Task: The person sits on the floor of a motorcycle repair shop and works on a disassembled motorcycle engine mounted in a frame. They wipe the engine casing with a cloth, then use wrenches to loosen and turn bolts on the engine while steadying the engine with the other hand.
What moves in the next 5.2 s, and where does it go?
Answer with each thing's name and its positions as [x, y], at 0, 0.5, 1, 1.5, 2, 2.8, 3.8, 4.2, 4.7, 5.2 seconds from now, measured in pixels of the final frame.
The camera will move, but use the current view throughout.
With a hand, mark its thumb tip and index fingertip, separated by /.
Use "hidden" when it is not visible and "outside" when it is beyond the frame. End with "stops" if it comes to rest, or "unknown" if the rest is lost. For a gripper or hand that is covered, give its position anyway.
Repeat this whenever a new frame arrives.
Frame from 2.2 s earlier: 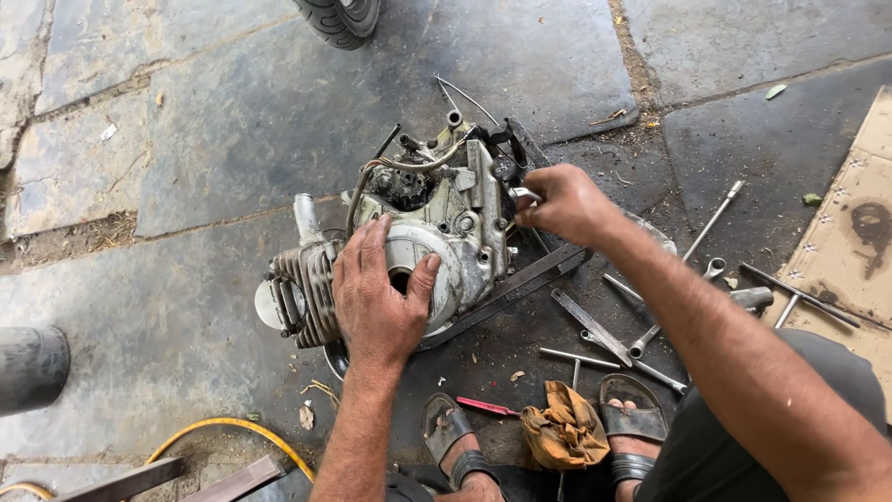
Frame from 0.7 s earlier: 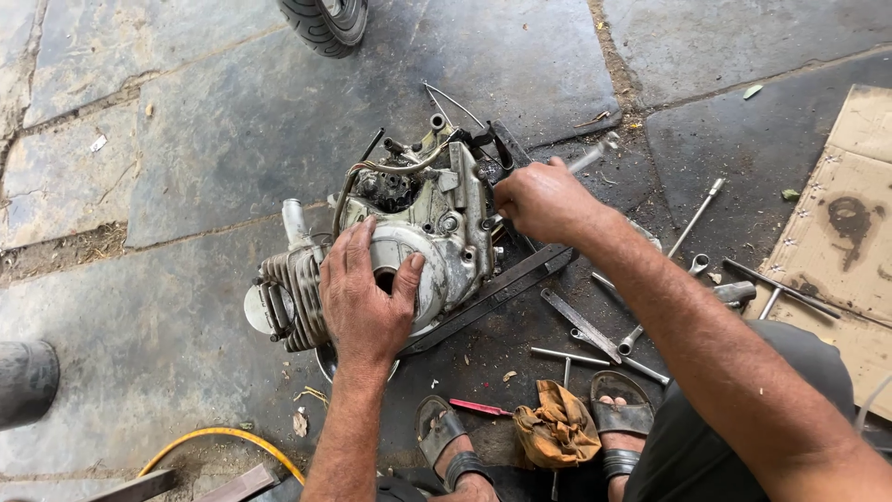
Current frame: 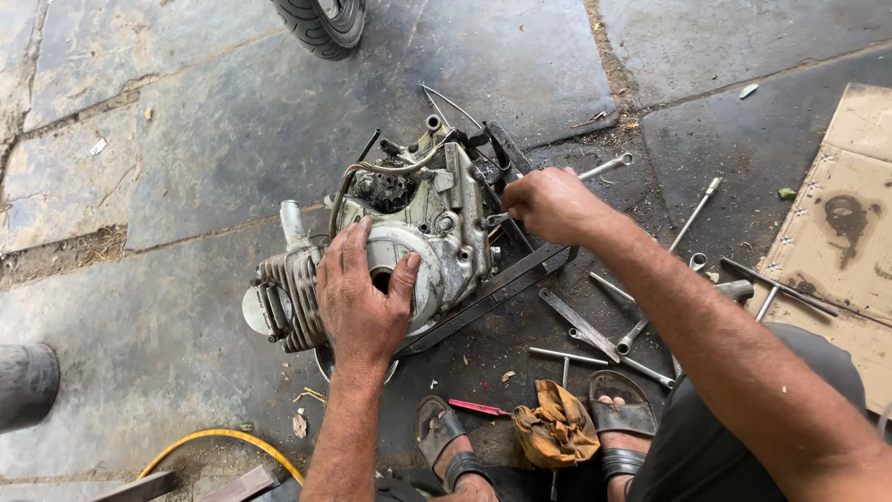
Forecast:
long silver ring wrench: [560, 188] [526, 281] [553, 196] [551, 180] [526, 281] [555, 188] [549, 184] [531, 277] [560, 184] [551, 179]
right hand: [512, 214]/[505, 215] [500, 240]/[491, 235] [502, 215]/[497, 212] [495, 213]/[492, 215] [497, 233]/[489, 239] [501, 211]/[495, 216] [496, 216]/[499, 219] [500, 230]/[494, 238] [503, 212]/[494, 210] [499, 215]/[502, 213]

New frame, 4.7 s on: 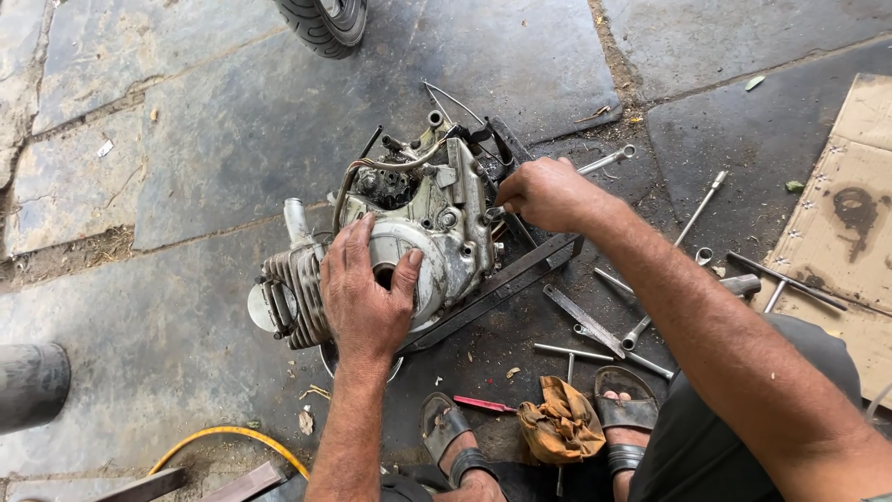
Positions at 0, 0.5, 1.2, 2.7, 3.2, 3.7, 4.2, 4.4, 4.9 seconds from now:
long silver ring wrench: [563, 181] [554, 176] [562, 223] [558, 191] [554, 181] [559, 234] [554, 177] [555, 175] [534, 273]
right hand: [506, 210]/[497, 208] [502, 213]/[505, 211] [514, 219]/[507, 225] [510, 214]/[501, 209] [508, 210]/[509, 208] [515, 220]/[509, 223] [509, 205]/[510, 209] [504, 205]/[509, 210] [509, 233]/[503, 243]

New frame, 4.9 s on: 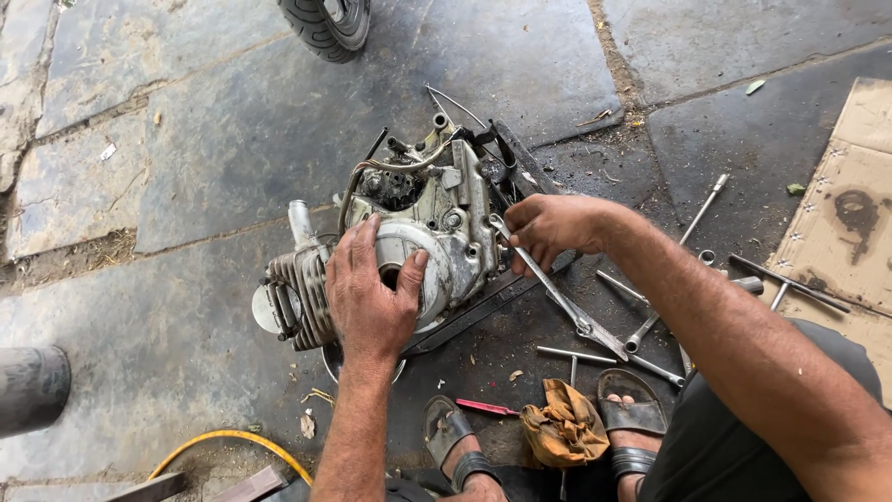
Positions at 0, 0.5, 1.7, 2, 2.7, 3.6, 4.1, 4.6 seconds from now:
long silver ring wrench: [539, 275] [565, 196] [566, 191] [558, 169] [570, 208] [541, 274] [569, 186] [566, 185]
right hand: [514, 235]/[508, 245] [514, 218]/[513, 214] [515, 213]/[511, 212] [517, 204]/[515, 210] [523, 208]/[520, 215] [508, 238]/[501, 241] [520, 212]/[517, 212] [516, 207]/[519, 214]

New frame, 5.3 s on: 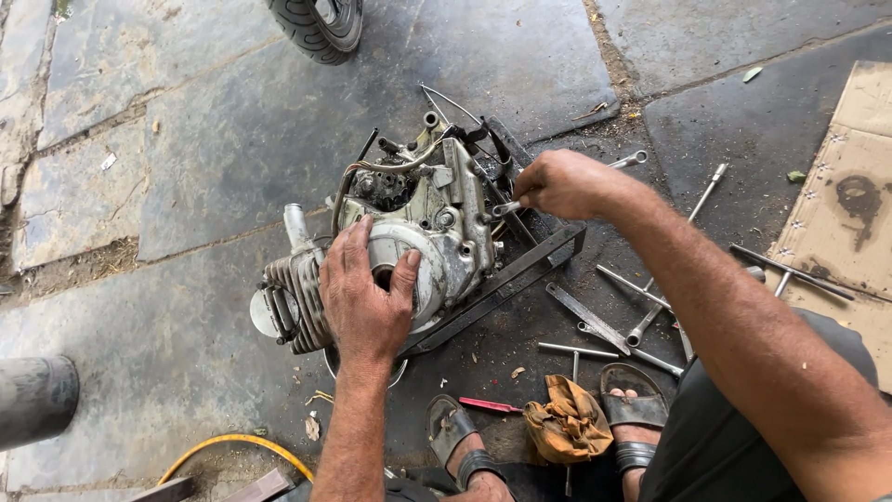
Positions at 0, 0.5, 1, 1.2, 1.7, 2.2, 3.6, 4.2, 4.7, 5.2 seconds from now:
long silver ring wrench: [571, 183] [562, 187] [555, 221] [560, 184] [561, 203] [564, 205] [570, 185] [546, 262] [563, 189] [559, 223]
right hand: [522, 203]/[516, 205] [510, 207]/[516, 214] [514, 216]/[509, 224] [513, 209]/[510, 207] [511, 214]/[512, 219] [517, 208]/[514, 212] [518, 207]/[518, 210] [505, 231]/[507, 239] [511, 213]/[511, 211] [502, 224]/[508, 229]

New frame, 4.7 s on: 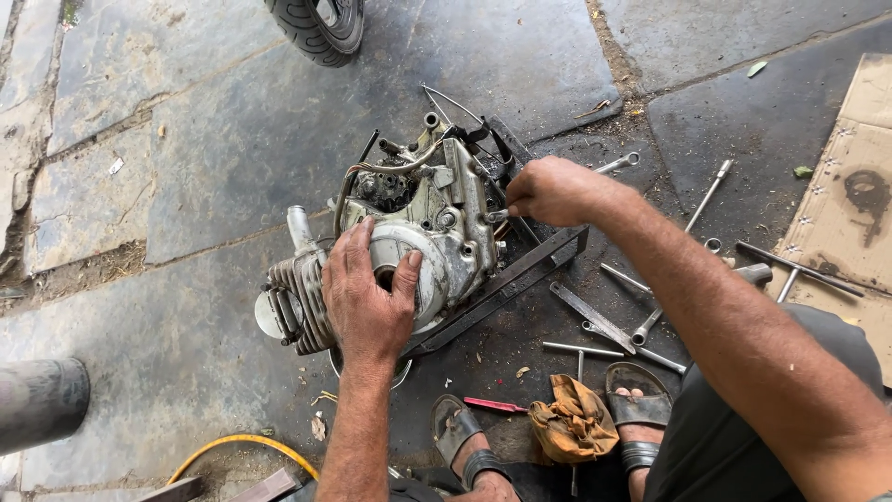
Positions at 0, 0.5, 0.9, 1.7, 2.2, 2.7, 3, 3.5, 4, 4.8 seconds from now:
long silver ring wrench: [563, 188] [560, 223] [566, 204] [538, 268] [554, 179] [537, 272] [566, 212] [556, 180] [563, 209] [544, 258]
right hand: [511, 213]/[511, 211] [502, 225]/[509, 229] [512, 208]/[515, 215] [509, 230]/[507, 238] [508, 207]/[506, 206] [504, 231]/[499, 241] [520, 209]/[517, 217] [507, 205]/[506, 211] [517, 210]/[514, 219] [510, 225]/[506, 237]

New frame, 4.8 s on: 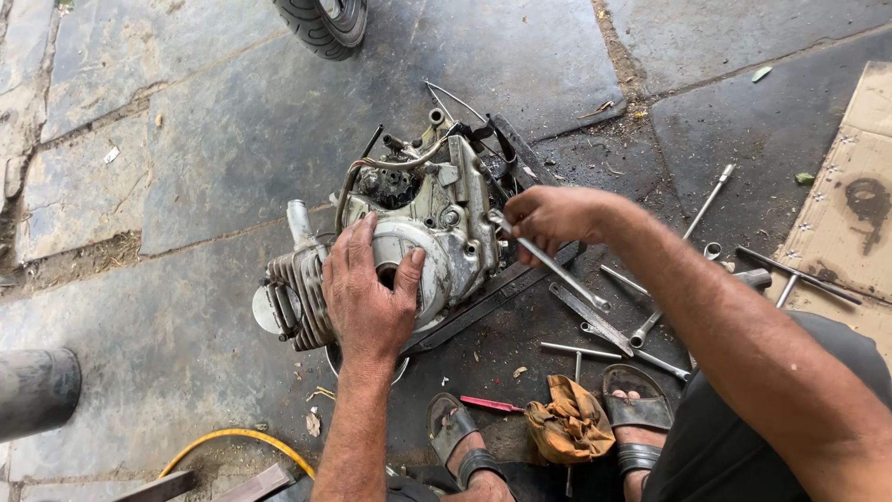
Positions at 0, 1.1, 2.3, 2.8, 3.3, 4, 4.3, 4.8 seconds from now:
long silver ring wrench: [549, 262] [566, 210] [565, 194] [540, 268] [565, 195] [559, 222] [561, 182] [542, 269]
right hand: [515, 227]/[511, 240] [520, 208]/[517, 217] [507, 216]/[513, 215] [504, 234]/[504, 240] [511, 215]/[513, 215] [525, 209]/[518, 217] [513, 209]/[512, 209] [509, 229]/[503, 240]

